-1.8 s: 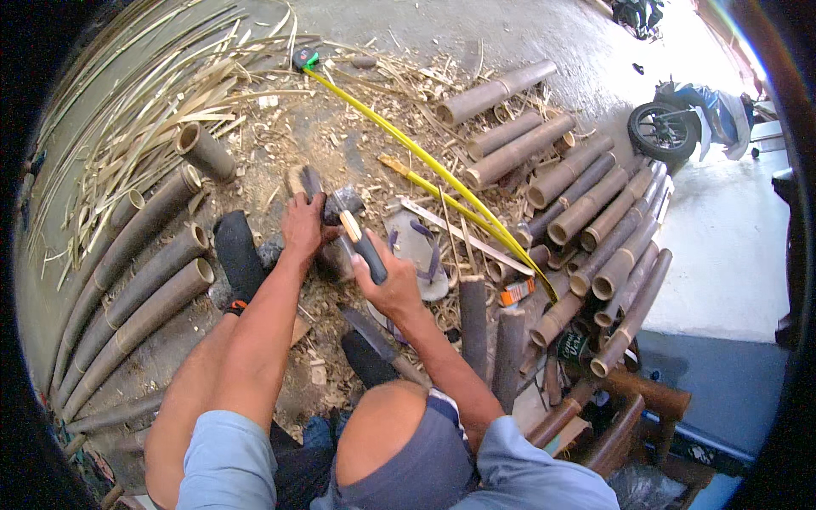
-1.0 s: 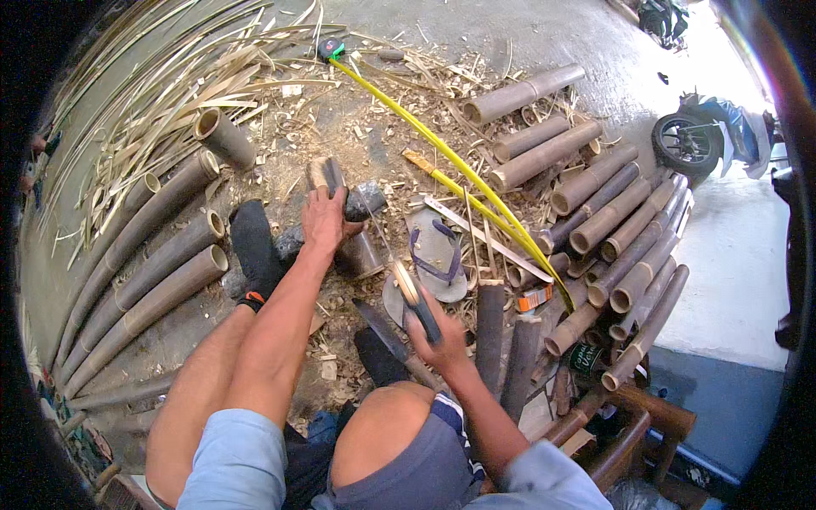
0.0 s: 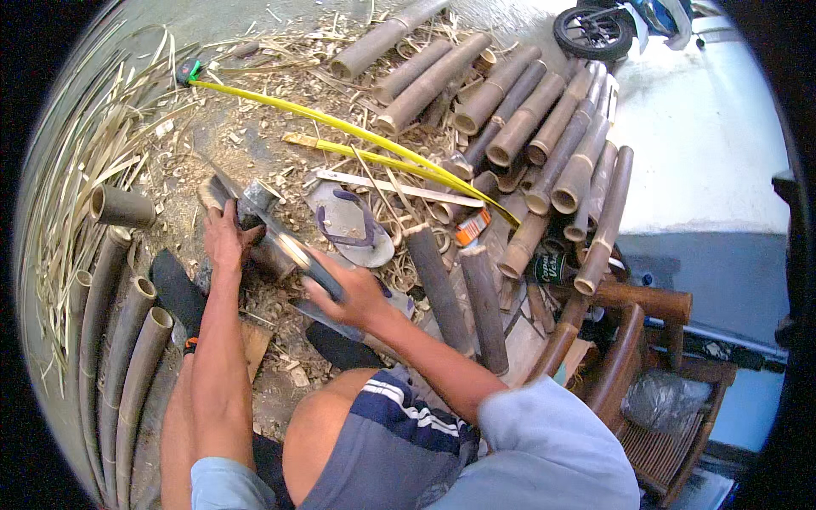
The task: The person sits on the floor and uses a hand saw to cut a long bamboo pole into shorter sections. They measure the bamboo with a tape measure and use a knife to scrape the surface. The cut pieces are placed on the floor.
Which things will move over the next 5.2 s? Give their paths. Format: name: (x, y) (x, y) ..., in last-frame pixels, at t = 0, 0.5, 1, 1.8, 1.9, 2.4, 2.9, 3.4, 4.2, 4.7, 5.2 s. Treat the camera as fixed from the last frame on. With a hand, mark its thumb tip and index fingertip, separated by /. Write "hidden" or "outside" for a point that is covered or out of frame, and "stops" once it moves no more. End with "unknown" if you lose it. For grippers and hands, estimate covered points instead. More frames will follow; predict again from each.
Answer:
hand saw with black and tan handle: (281, 240) (274, 233) (274, 228) (357, 299) (316, 262) (311, 256) (330, 272) (316, 261) (289, 235) (362, 301) (362, 301)
dark mottled bamboo pole: (245, 214) (246, 212) (249, 214) (252, 216) (251, 215) (252, 214) (252, 214) (251, 217) (239, 234) stops
left hand: (253, 230)/(230, 201) (253, 232)/(230, 201) (261, 232)/(237, 205) (263, 231)/(238, 200) (263, 232)/(238, 202) (263, 231)/(239, 202) (263, 232)/(239, 203) (265, 230)/(240, 204) (265, 237)/(218, 237) (265, 236)/(230, 244) (262, 233)/(232, 245)
right hand: (315, 293)/(316, 248) (304, 284)/(307, 242) (304, 271)/(306, 234) (374, 330)/(374, 288) (339, 299)/(338, 258) (339, 296)/(337, 255) (358, 315)/(357, 277) (345, 302)/(343, 265) (323, 278)/(323, 246) (385, 342)/(388, 302) (385, 342)/(388, 299)

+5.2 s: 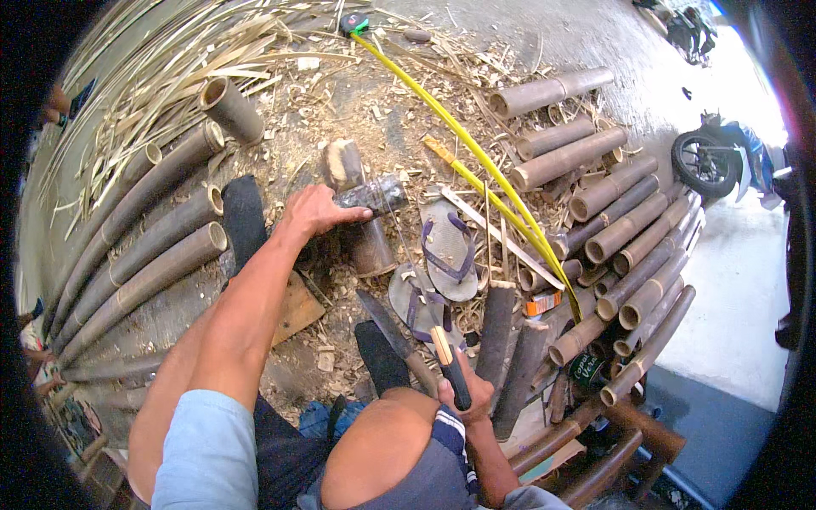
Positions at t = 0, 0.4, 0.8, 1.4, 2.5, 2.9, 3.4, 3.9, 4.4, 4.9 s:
hand saw with black and tan handle: (435, 326) (440, 296) (442, 304) (452, 319) (427, 264) (443, 295) (440, 287) (450, 287) (439, 199) (446, 244)
dark mottled bamboo pole: (344, 204) (348, 197) (339, 206) (344, 214) (344, 211) (340, 210) (343, 205) (341, 201) (339, 200) (278, 205)
left hand: (365, 215)/(324, 208) (367, 214)/(328, 201) (373, 214)/(361, 178) (374, 221)/(364, 186) (375, 217)/(365, 182) (373, 214)/(361, 182) (370, 214)/(358, 182) (368, 210)/(357, 177) (345, 223)/(327, 182) (291, 231)/(282, 176)
right hand: (436, 372)/(459, 336) (448, 351)/(466, 314) (446, 357)/(464, 323) (454, 357)/(471, 324) (432, 315)/(445, 283) (446, 335)/(459, 302) (446, 337)/(460, 304) (447, 328)/(461, 295) (423, 274)/(443, 237) (433, 351)/(447, 309)

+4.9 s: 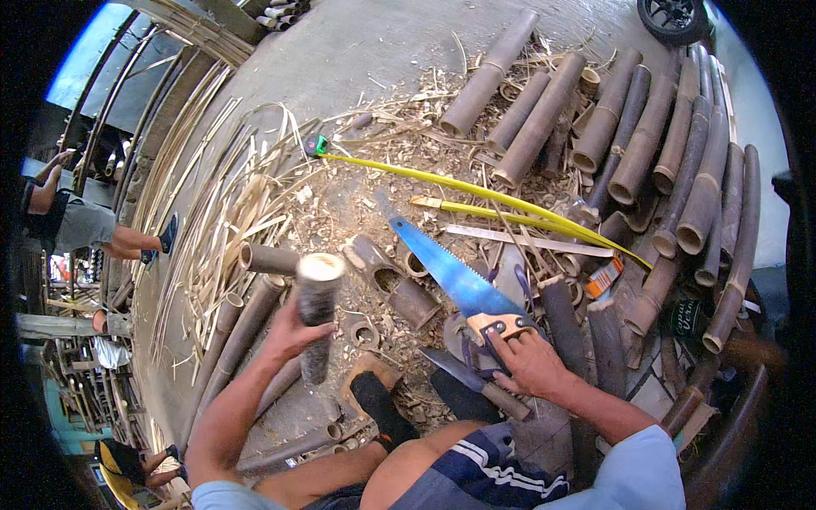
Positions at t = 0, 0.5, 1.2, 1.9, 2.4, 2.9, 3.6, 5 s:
dark mottled bamboo pole: (316, 312) (320, 354) (371, 318) (374, 317) (374, 317) (374, 317) (375, 309) (373, 322)
yellow tape measure with green case: (495, 196) (495, 196) (489, 198) (460, 320) (428, 320) (394, 262) (409, 210) (481, 170)
left hand: (333, 326)/(314, 291) (275, 368)/(292, 356) (338, 341)/(362, 338) (323, 372)/(327, 367) (323, 381)/(326, 378) (334, 373)/(337, 371) (358, 322)/(335, 309) (397, 275)/(356, 260)
right hand: (499, 376)/(495, 333) (481, 273)/(487, 265) (483, 162)/(484, 156) (382, 350)/(388, 343) (430, 315)/(449, 305) (400, 257)/(406, 244) (398, 256)/(397, 250) (442, 173)/(447, 172)

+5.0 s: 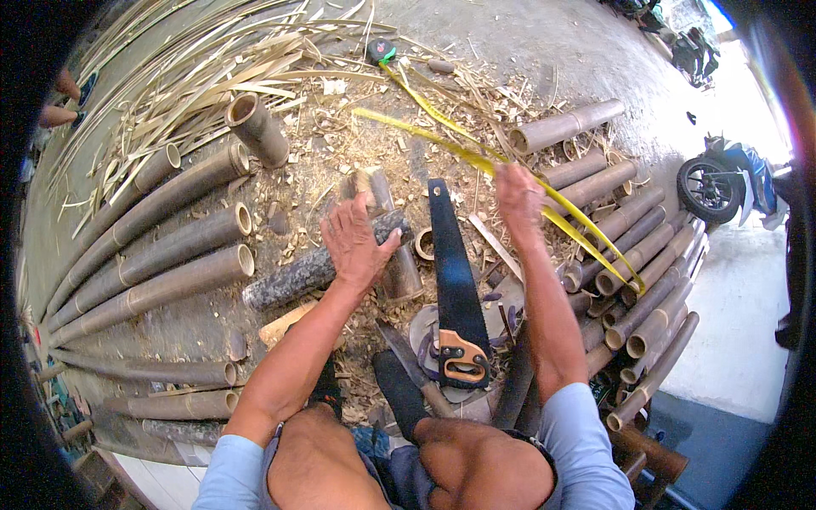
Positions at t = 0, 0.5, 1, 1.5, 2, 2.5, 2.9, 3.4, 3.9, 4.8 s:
hand saw with black and tan handle: (456, 287) (456, 287) (456, 287) (455, 287) (452, 286) (459, 303) (437, 319) (437, 321) (400, 264) (383, 263)
dark mottled bamboo pole: (325, 264) (319, 251) (292, 233) (321, 240) (321, 243) (331, 244) (332, 245) (336, 250) (331, 251) (324, 253)
yellow tape measure with green case: (535, 198) (573, 248) stops
notched bamboo support block: (393, 252) (393, 252) (359, 253) (349, 279) stops
left hand: (396, 235)/(365, 194) (385, 221)/(357, 217) (342, 195)/(323, 192) (386, 212)/(350, 209) (380, 217)/(349, 212) (379, 224)/(351, 220) (374, 226)/(350, 226) (374, 228)/(351, 228) (384, 254)/(356, 222) (371, 260)/(345, 228)
right hand: (499, 173)/(502, 175) (555, 276)/(565, 263) (360, 293)/(382, 253) (431, 381)/(430, 354) (455, 380)/(448, 352) (474, 381)/(490, 346) (458, 389)/(472, 350) (452, 379)/(464, 338) (425, 329)/(437, 290) (401, 316)/(413, 277)

